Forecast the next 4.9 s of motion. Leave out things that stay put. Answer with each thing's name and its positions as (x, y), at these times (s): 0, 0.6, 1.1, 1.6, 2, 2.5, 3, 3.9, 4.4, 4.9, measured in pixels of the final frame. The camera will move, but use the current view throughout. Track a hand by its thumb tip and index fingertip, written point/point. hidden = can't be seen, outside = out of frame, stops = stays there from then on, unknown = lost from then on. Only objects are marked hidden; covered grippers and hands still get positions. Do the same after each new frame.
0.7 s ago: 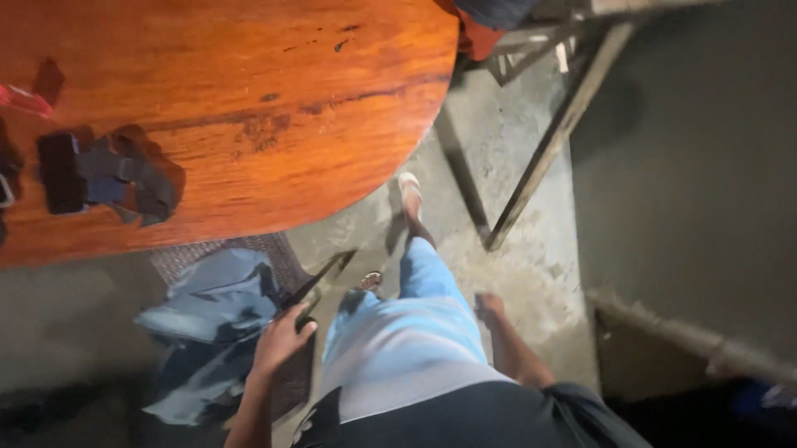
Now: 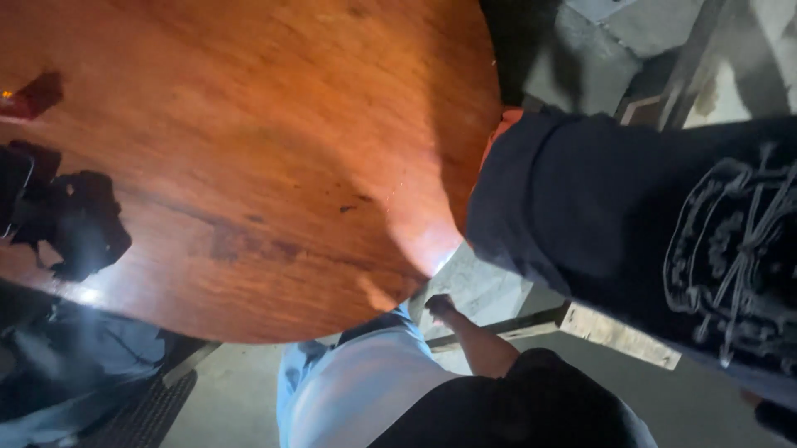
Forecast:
right hand: (430, 306)/(423, 306) (407, 282)/(416, 277) (394, 341)/(400, 340) (373, 379)/(371, 373) (387, 446)/(379, 444) outside (369, 400)/(366, 397) outside (27, 419)/(26, 414) outside

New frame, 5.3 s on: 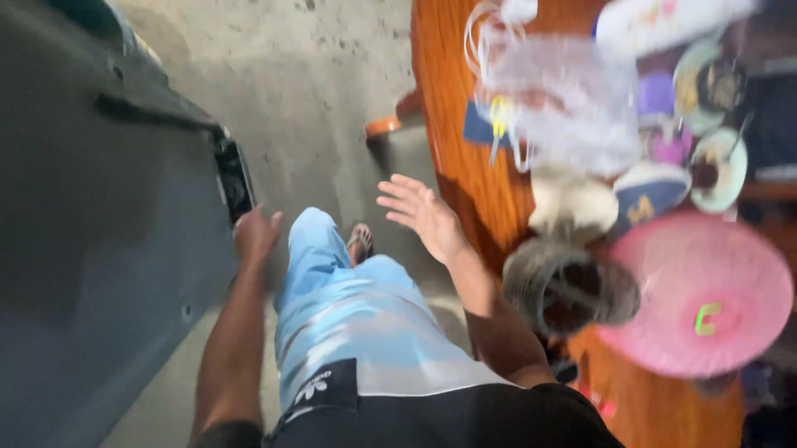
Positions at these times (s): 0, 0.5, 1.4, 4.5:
left hand: (284, 216)/(265, 206) (253, 117)/(242, 115) outside outside
right hand: (433, 190)/(394, 176) (371, 75)/(376, 70) outside outside

